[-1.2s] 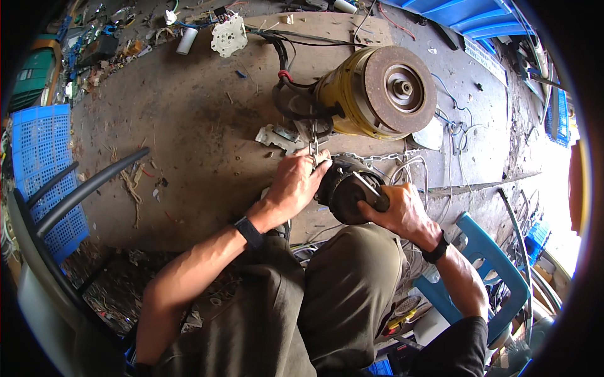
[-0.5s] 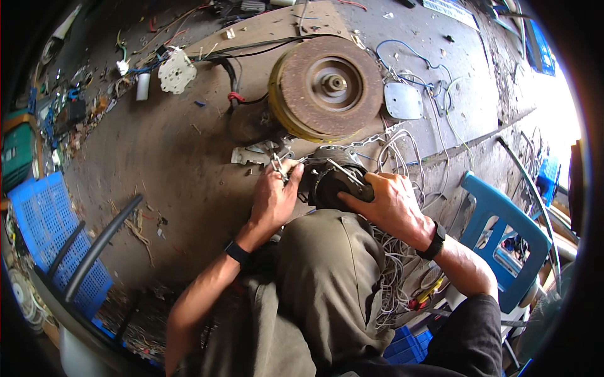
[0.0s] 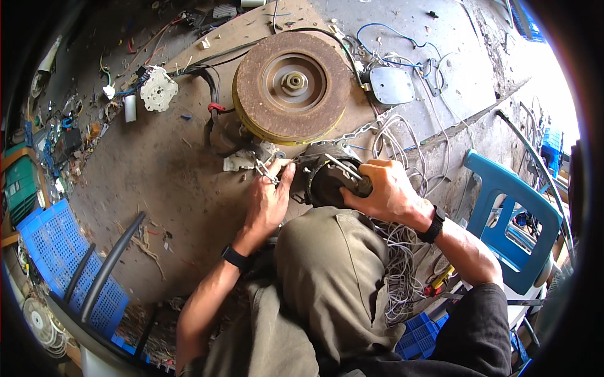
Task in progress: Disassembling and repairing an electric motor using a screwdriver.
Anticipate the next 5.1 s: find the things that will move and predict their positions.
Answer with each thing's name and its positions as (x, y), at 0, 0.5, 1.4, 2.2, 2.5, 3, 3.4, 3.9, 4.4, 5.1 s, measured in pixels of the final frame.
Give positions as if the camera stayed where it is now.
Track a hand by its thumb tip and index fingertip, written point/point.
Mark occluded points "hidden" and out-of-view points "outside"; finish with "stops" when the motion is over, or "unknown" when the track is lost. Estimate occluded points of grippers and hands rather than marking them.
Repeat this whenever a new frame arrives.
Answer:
folding hex key tool: (354, 179) (346, 179) (363, 185) (377, 184) (369, 182) stops
silver metal chain: (267, 171) (267, 174) (270, 169) (276, 169) (275, 168) (276, 165) (271, 166) (274, 166) stops
round metal motor disc assembly: (333, 187) (330, 188) (340, 190) (355, 192) (338, 192) (342, 189) stops
left hand: (294, 166)/(290, 164) (286, 173)/(284, 175) (295, 174)/(288, 163) (303, 180)/(303, 175) (292, 179)/(288, 178) (295, 178)/(290, 175) (293, 177)/(291, 169) (290, 171)/(287, 169) (295, 181)/(291, 169) (294, 169)/(292, 159)
right hand: (345, 192)/(365, 184) (339, 193)/(362, 182) (352, 196)/(370, 187) (359, 195)/(380, 189) (348, 198)/(362, 188) (353, 196)/(373, 188) stops

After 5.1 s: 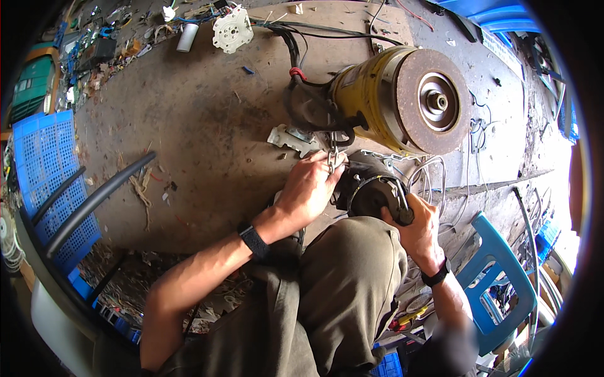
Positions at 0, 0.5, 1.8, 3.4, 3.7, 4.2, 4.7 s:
black cylindrical motor housing: (369, 184) (371, 187) (340, 188) (330, 183) (331, 180) (338, 180) (328, 197)
folding hex key tool: (401, 205) (409, 198) (376, 201) (348, 211) (348, 220) (359, 197) (357, 202)
round metal motor disc assembly: (377, 200) (380, 195) (345, 194) (324, 196) (322, 193) (325, 190) (315, 212)
left hand: (342, 167)/(340, 157) (334, 199)/(332, 190) (327, 204)/(303, 170) (324, 235)/(325, 192) (321, 217)/(326, 194) (329, 205)/(323, 192) (316, 226)/(309, 219)
right hand: (382, 210)/(405, 213) (387, 202)/(401, 205) (351, 206)/(361, 219) (330, 220)/(344, 214) (331, 234)/(341, 222) (344, 214)/(351, 163) (345, 232)/(337, 179)

